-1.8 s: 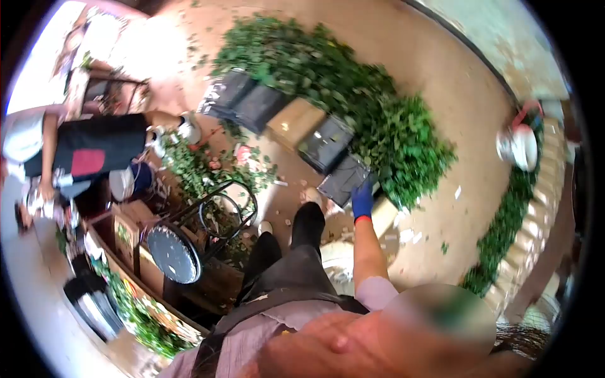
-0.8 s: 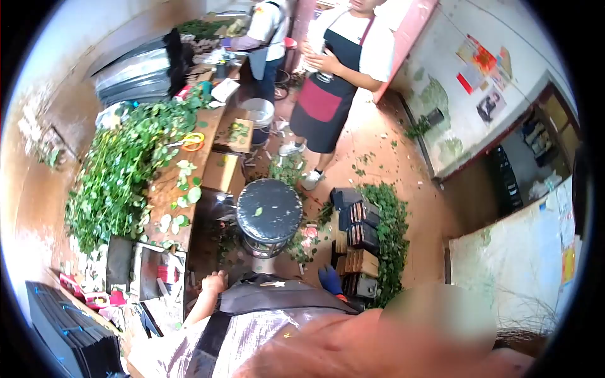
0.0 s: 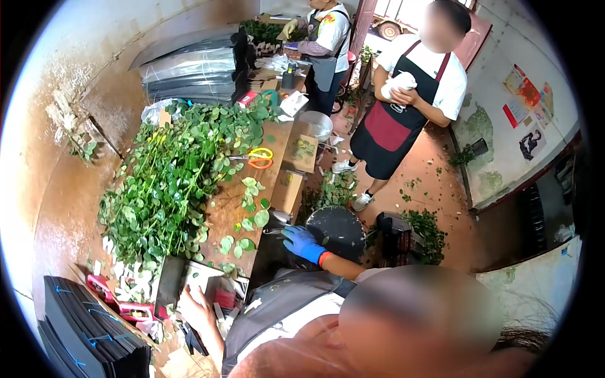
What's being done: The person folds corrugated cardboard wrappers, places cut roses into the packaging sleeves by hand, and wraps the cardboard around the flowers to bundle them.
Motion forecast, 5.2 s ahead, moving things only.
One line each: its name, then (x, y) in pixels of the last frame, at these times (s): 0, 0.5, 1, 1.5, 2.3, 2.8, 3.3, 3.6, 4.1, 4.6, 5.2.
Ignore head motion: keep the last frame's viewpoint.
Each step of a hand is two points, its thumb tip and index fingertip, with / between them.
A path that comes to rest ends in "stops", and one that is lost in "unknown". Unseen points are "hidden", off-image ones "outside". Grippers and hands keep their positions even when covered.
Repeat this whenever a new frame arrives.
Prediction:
large corrugated cardboard wrapper: (286, 193) (286, 193) (292, 190) (292, 182) (259, 224) (163, 194) (134, 312) (178, 315) (177, 309) (180, 301) (176, 292)
left hand: (195, 290)/(185, 287) (189, 238)/(180, 233) (188, 261)/(189, 265) (195, 257)/(194, 260) (236, 237)/(202, 203) (181, 226)/(186, 224) (165, 314)/(194, 302) (185, 330)/(214, 333) (210, 301)/(183, 291) (208, 302)/(183, 291) (201, 307)/(183, 295)
right hand: (285, 242)/(283, 231) (289, 217)/(291, 217) (283, 197)/(290, 197) (298, 186)/(305, 190) (300, 193)/(308, 182) (131, 127)/(131, 110) (82, 263)/(81, 253) (153, 289)/(151, 282) (149, 307)/(137, 305) (161, 300)/(147, 294) (179, 352)/(171, 354)

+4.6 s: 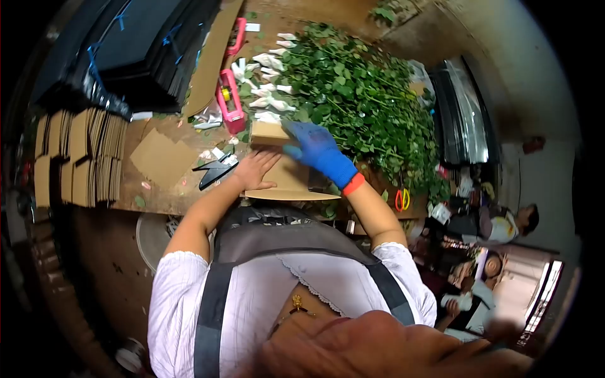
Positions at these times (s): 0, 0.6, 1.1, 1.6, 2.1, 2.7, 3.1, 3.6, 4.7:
large corrugated cardboard wrapper: (286, 168) (290, 153) (294, 152) (284, 159) (288, 159) (283, 159) (283, 162) (284, 158) (283, 157)
small cardboard insert: (168, 163) (168, 163) (166, 165) (256, 167) (276, 170) (297, 170) (303, 174) (300, 166) (302, 159)
long-stemmed rose: hidden hidden hidden hidden hidden (348, 127) (352, 152) (312, 192) (318, 187)
left hand: (274, 185)/(278, 154) (270, 182)/(273, 155) (273, 175)/(278, 156) (275, 179)/(279, 161) (262, 170)/(265, 163) (266, 187)/(279, 174) (271, 187)/(275, 168) (268, 188)/(270, 179) (269, 188)/(273, 181)
right hand: (286, 148)/(287, 127) (220, 181)/(211, 167) (184, 153)/(181, 151) (270, 174)/(272, 173) (276, 175)/(280, 185) (349, 144)/(348, 135) (375, 159)/(375, 149) (327, 199)/(325, 186) (351, 110)/(352, 104)

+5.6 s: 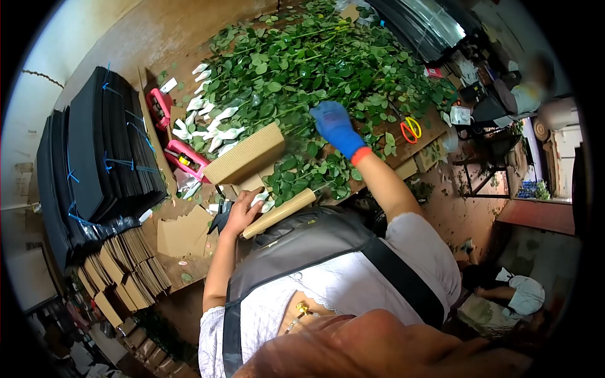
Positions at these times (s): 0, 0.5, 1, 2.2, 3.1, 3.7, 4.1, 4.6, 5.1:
long-stemmed rose: hidden (291, 84) (289, 165) hidden hidden hidden hidden hidden hidden
long-stemmed rose: hidden hidden hidden (280, 149) (300, 166) hidden hidden hidden hidden
long-stemmed rose: hidden hidden hidden hidden (298, 113) (300, 154) (282, 165) (286, 158) (292, 156)
bunch of white bud sleeves: hidden hidden hidden hidden hidden (256, 197) (256, 197) (247, 191) (212, 198)
left hand: (261, 204)/(260, 190) (261, 200)/(263, 190) (260, 201)/(249, 183) (253, 197)/(247, 187) (257, 192)/(248, 180) (255, 195)/(245, 181) (256, 194)/(245, 181) (247, 186)/(240, 185) (217, 201)/(221, 204)
right hand: (317, 121)/(315, 115) (314, 78)/(311, 65) (313, 152)/(304, 153) (314, 122)/(301, 117) (309, 125)/(306, 120) (318, 145)/(311, 141) (271, 183)/(266, 170) (261, 175)/(261, 162) (262, 175)/(263, 164)

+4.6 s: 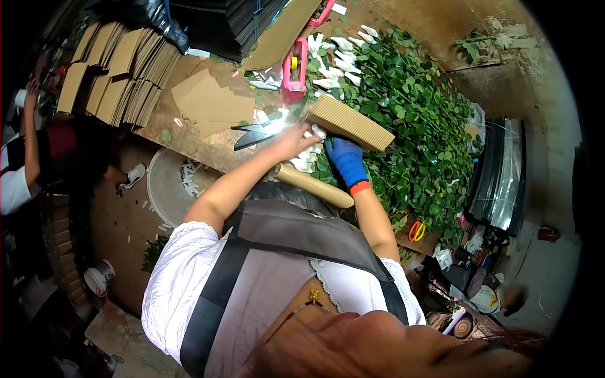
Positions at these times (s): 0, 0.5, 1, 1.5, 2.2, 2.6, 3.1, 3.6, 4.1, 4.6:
bunch of white bud sleeves: (310, 142) (281, 111) (293, 130) (274, 135) (282, 143) (291, 154) (265, 145) (293, 159) (268, 146) (174, 196)
left hand: (315, 140)/(308, 131) (281, 119)/(279, 125) (301, 128)/(300, 132) (291, 140)/(285, 134) (293, 135)/(292, 137) (302, 159)/(293, 150) (282, 138)/(278, 138) (298, 165)/(291, 159) (277, 145)/(274, 145) (253, 160)/(250, 153)
right hand: (325, 143)/(333, 135) (325, 144)/(332, 137) (323, 147)/(334, 142) (320, 156)/(327, 137) (320, 153)/(333, 143) (312, 165)/(328, 143) (316, 165)/(328, 144) (312, 174)/(319, 168) (311, 170)/(314, 167) (312, 168)/(316, 169)

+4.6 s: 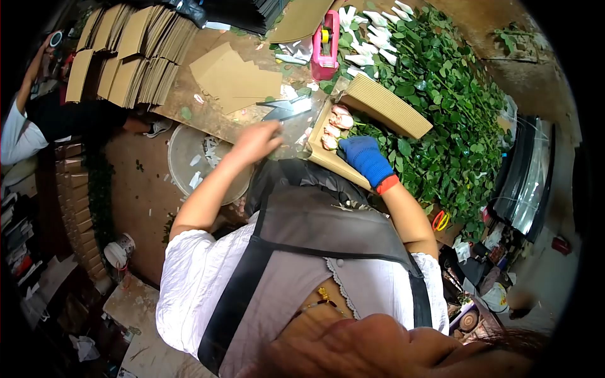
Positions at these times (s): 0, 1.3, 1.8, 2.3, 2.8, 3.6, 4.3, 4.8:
left hand: (280, 139)/(277, 131) (312, 136)/(331, 110) (317, 137)/(327, 111) (326, 149)/(329, 112) (332, 140)/(332, 113) (338, 130)/(333, 109) (344, 126)/(335, 113) (343, 126)/(335, 114)
right hand: (343, 150)/(346, 150) (344, 156)/(347, 149) (337, 148)/(341, 149) (340, 142)/(347, 137) (346, 135)/(352, 128) (352, 129)/(356, 117) (352, 118)/(363, 120) (351, 121)/(357, 116)

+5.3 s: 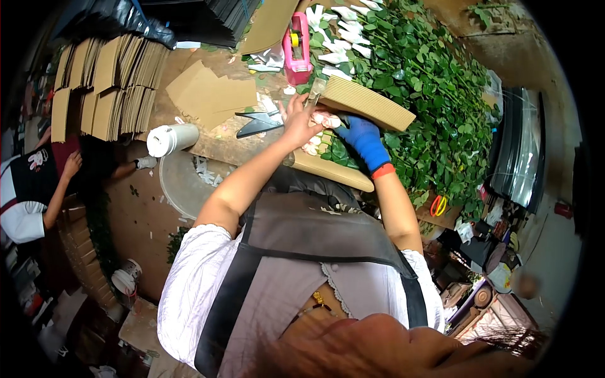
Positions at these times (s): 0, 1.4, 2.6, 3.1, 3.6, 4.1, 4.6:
long-stemmed rose: hidden (426, 178) (389, 143) (376, 137) (371, 132) (373, 134) (374, 137)
left hand: (322, 126)/(320, 114) (323, 129)/(316, 115) (320, 129)/(315, 114) (325, 128)/(316, 117) (324, 127)/(314, 114) (328, 115)/(317, 112) (325, 115)/(319, 118)
right hand: (334, 128)/(341, 114) (451, 209)/(459, 203) (411, 156)/(410, 142) (350, 135)/(353, 126) (345, 128)/(351, 118) (346, 116)/(345, 109) (340, 122)/(345, 122)

